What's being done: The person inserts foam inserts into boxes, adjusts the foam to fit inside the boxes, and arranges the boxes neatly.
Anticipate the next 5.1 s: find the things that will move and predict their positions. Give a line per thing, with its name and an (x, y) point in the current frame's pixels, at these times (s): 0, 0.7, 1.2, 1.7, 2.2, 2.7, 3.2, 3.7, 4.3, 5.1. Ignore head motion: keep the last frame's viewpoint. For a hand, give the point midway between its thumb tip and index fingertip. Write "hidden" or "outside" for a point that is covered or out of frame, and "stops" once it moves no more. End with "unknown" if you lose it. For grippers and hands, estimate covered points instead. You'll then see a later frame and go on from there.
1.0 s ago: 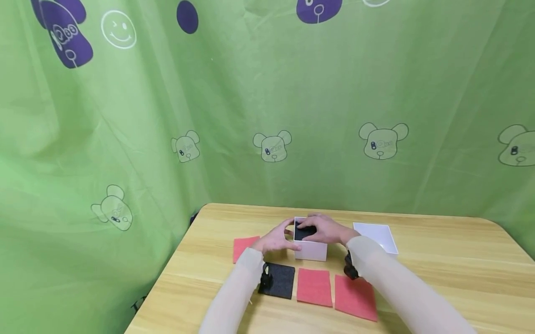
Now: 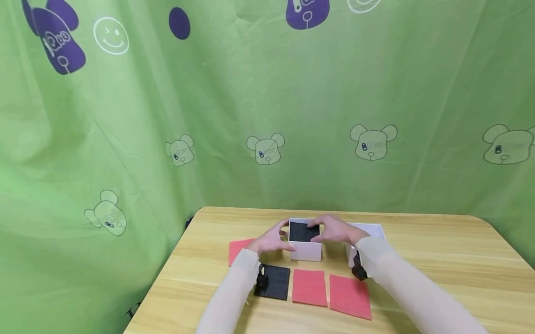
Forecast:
black foam square: (273, 282) (273, 282) (273, 282) (273, 282) (273, 282) (274, 283) (276, 286) (284, 287) (308, 277) (316, 248)
red foam square: (309, 288) (309, 288) (309, 288) (309, 288) (309, 288) (309, 288) (318, 301) (331, 304) (336, 293) (340, 284)
red foam square: (349, 296) (349, 296) (349, 296) (349, 296) (349, 296) (349, 296) (349, 296) (356, 279) (370, 299) (376, 294)
right hand: (321, 232) (322, 230) (317, 252) (304, 280) (296, 285) (295, 289) (294, 288) (302, 286) (326, 276) (333, 248)

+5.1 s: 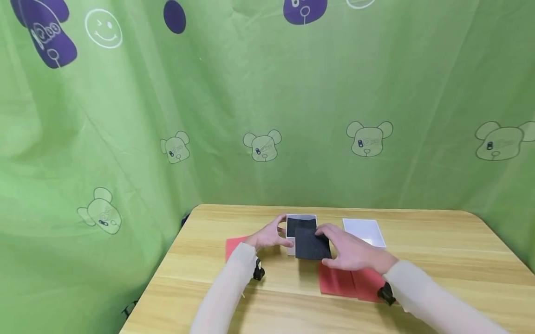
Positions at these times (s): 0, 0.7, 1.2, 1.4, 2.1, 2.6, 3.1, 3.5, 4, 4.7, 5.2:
black foam square: (313, 244) (303, 226) stops
right hand: (330, 244) (321, 226) (319, 225) (317, 226) (315, 225) (313, 225) (310, 225) (306, 225) (305, 225) (306, 225) (311, 226)

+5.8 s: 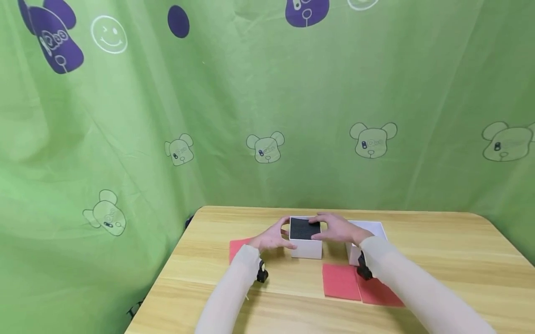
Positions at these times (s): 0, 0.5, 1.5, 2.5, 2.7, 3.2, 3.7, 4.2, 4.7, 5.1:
red foam square: (239, 248) (239, 248) (239, 248) (239, 248) (239, 248) (239, 248) (239, 248) (239, 248) (251, 251) (253, 254)
left hand: (307, 230) (307, 230) (308, 230) (307, 230) (304, 229) (284, 241) (266, 249) (262, 250) stops
right hand: (321, 228) (322, 228) (310, 229) (320, 224) (335, 223) (379, 229) (392, 232) (392, 236) stops

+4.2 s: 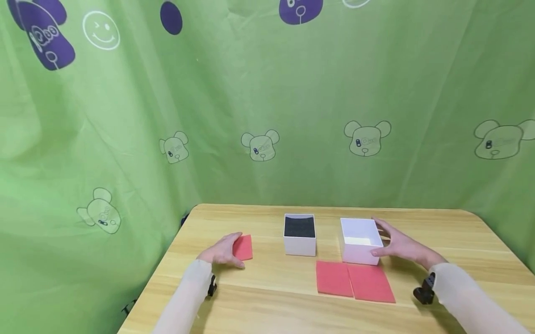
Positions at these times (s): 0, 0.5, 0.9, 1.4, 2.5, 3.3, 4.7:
red foam square: (242, 248) (243, 248) (245, 251) (246, 253) (262, 227) (318, 220) (356, 227)
left hand: (257, 247) (258, 247) (259, 250) (261, 253) (278, 225) (330, 219) (366, 228)

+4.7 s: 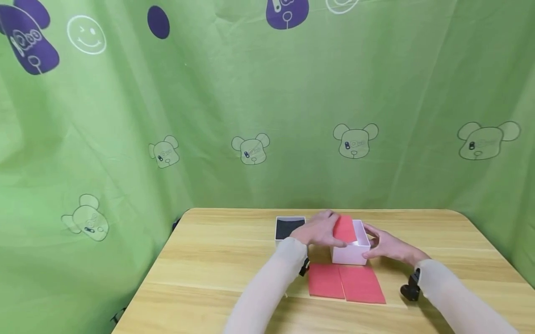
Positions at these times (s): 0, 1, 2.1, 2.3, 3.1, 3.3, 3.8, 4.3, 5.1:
red foam square: (344, 229) (352, 232) (353, 232) (353, 233) (355, 233) (355, 233) (356, 233) (352, 233) (348, 233)
left hand: (356, 229) (365, 231) (368, 231) (368, 232) (374, 230) (374, 231) (373, 232) (364, 231) (351, 230)

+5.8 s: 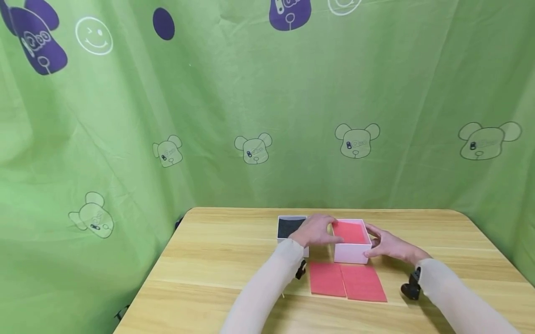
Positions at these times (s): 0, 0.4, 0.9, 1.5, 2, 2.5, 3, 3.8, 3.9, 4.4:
left hand: (353, 231) (352, 232) (354, 233) (357, 232) (356, 233) (345, 227) (336, 249) (338, 277) stops

